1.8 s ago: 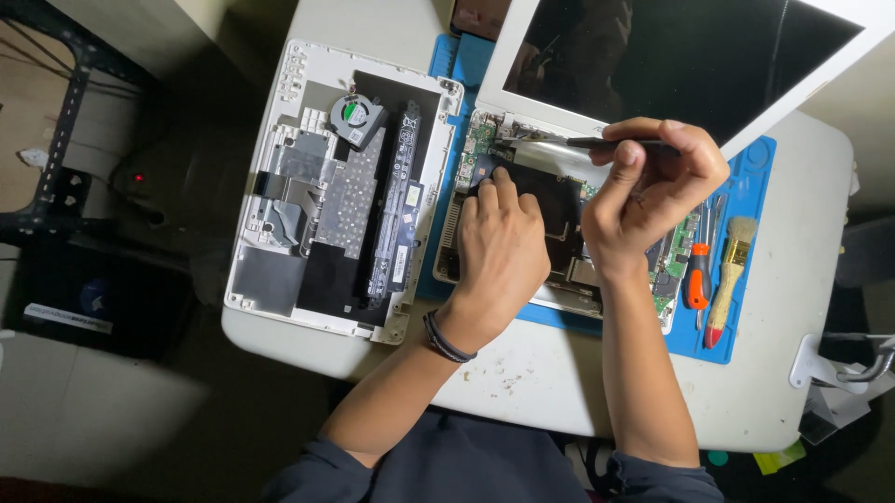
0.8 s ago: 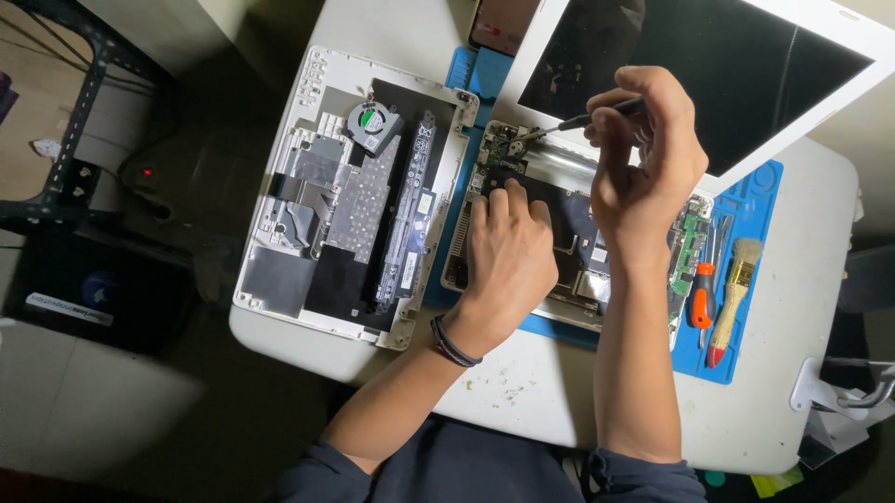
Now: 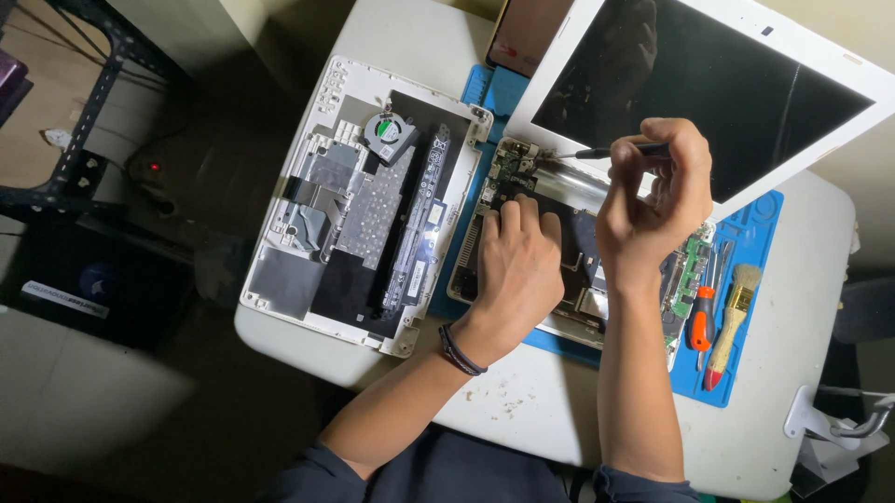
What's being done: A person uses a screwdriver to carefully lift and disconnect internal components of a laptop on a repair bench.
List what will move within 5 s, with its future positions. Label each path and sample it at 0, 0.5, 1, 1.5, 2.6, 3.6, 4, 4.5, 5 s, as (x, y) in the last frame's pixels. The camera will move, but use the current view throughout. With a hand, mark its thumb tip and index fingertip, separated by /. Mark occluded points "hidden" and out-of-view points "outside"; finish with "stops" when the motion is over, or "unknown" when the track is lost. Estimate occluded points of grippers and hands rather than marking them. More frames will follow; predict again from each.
black precision screwdriver with blue cap: (601, 154) (592, 156) (592, 153) (593, 150) (584, 157) (588, 154) (585, 156) (579, 153) (596, 160)
right hand: (634, 135)/(653, 114) (614, 134)/(644, 114) (625, 133)/(638, 113) (631, 134)/(637, 104) (600, 141)/(622, 127) (615, 134)/(641, 111) (608, 138)/(627, 115) (591, 134)/(616, 104) (615, 144)/(650, 126)

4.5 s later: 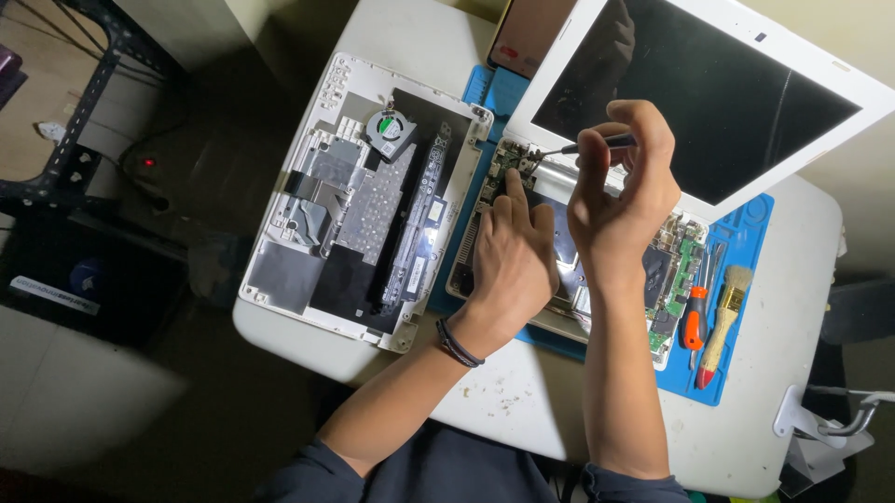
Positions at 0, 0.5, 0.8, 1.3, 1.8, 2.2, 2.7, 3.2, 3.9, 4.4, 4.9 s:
black precision screwdriver with blue cap: (580, 148) (596, 156) (647, 183) (665, 213) (658, 223) (662, 226) (685, 232) (683, 232) (685, 233) stops
left hand: (533, 248)/(536, 233) (538, 256)/(535, 233) (547, 228)/(540, 207) (590, 217)/(589, 194) (594, 216)/(596, 218) (588, 207)/(591, 207) (561, 193)/(570, 184) (561, 192)/(570, 185) (571, 197)/(580, 191) (570, 193)/(578, 184) (572, 194)/(575, 180)
right hand: (593, 130)/(617, 100) (615, 141)/(649, 123) (707, 175)/(737, 178) (721, 218)/(744, 222) (712, 225)/(742, 225) (722, 232)/(754, 234) (747, 242)/(775, 250) (746, 242)/(773, 250) (752, 245)/(781, 253) (749, 245)/(778, 253) (758, 254)/(782, 263)

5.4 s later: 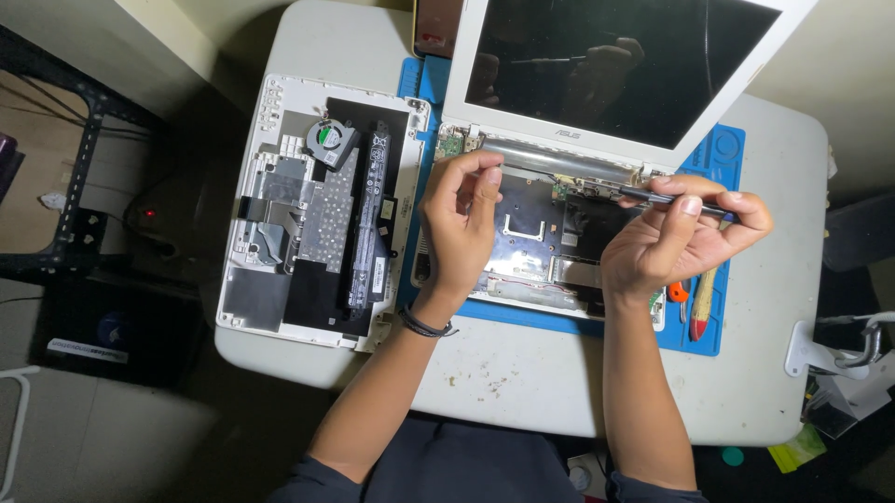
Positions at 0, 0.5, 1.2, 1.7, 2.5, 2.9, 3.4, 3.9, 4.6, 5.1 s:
black precision screwdriver with blue cap: (625, 191) (624, 195) (626, 200) (631, 191) (617, 202) (626, 195) (629, 192) (631, 189) (632, 194) (624, 212)
left hand: (490, 172)/(499, 160) (493, 170)/(503, 161) (496, 174)/(507, 176) (506, 179)/(506, 167) (532, 197)/(538, 186) (485, 185)/(493, 166) (501, 180)/(505, 174) (492, 200)/(494, 189) (512, 179)/(519, 173) (551, 206)/(556, 198)
right hand: (693, 198)/(720, 201) (693, 200)/(719, 205) (695, 205)/(723, 215) (703, 193)/(728, 198) (676, 201)/(706, 202) (695, 191)/(734, 190) (699, 189)/(736, 188) (699, 188)/(740, 187) (701, 187)/(745, 176) (702, 184)/(719, 166)

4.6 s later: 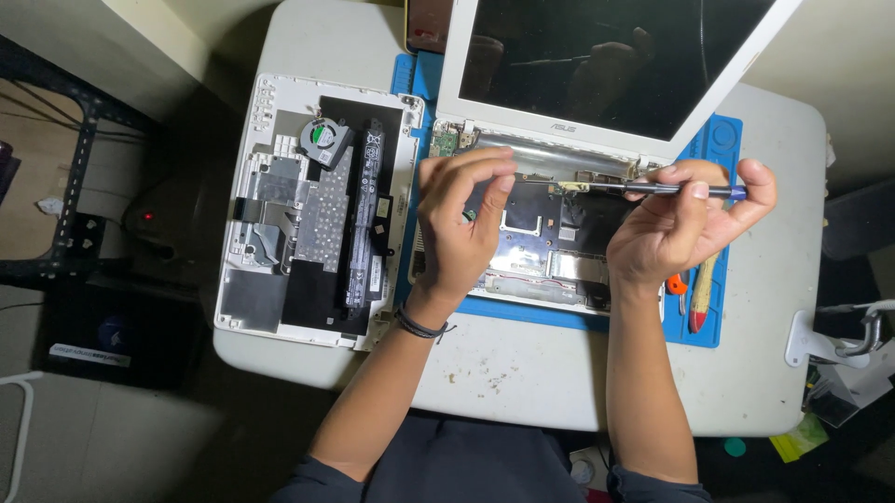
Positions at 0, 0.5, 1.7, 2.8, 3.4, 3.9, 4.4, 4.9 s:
black precision screwdriver with blue cap: (629, 187) (621, 205) (615, 186) (607, 183) (606, 183) (601, 183) (595, 191) (584, 190)
left hand: (507, 175)/(514, 169) (547, 201)/(552, 193) (557, 209)/(559, 194) (556, 208)/(548, 188) (550, 200)/(544, 186) (550, 197)/(551, 189) (542, 197)/(552, 197) (537, 199)/(537, 197)
right hand: (698, 179)/(743, 167) (699, 175)/(716, 157) (705, 170)/(699, 159) (689, 161)/(685, 158) (685, 166)/(686, 163) (676, 166)/(683, 168) (664, 170)/(675, 175) (650, 168)/(663, 174)

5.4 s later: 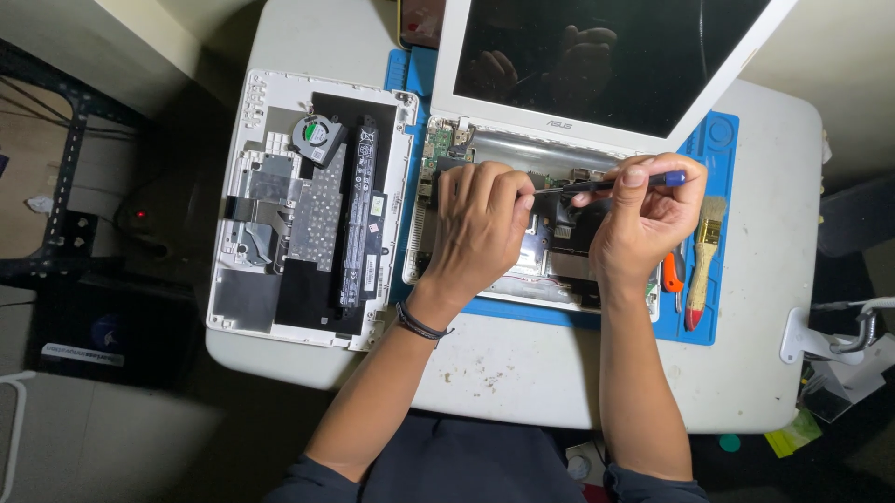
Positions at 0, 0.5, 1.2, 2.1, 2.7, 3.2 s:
black precision screwdriver with blue cap: (575, 187) (572, 193) (579, 192) (595, 191) stops
left hand: (528, 197)/(525, 197) (526, 195)/(523, 198) (541, 198)/(534, 198) (540, 192)/(536, 194) (541, 192)/(546, 196) (547, 205)/(546, 199)
right hand: (642, 163)/(650, 169) (636, 170)/(647, 175) (642, 167)/(657, 177) (662, 169)/(672, 173) stops

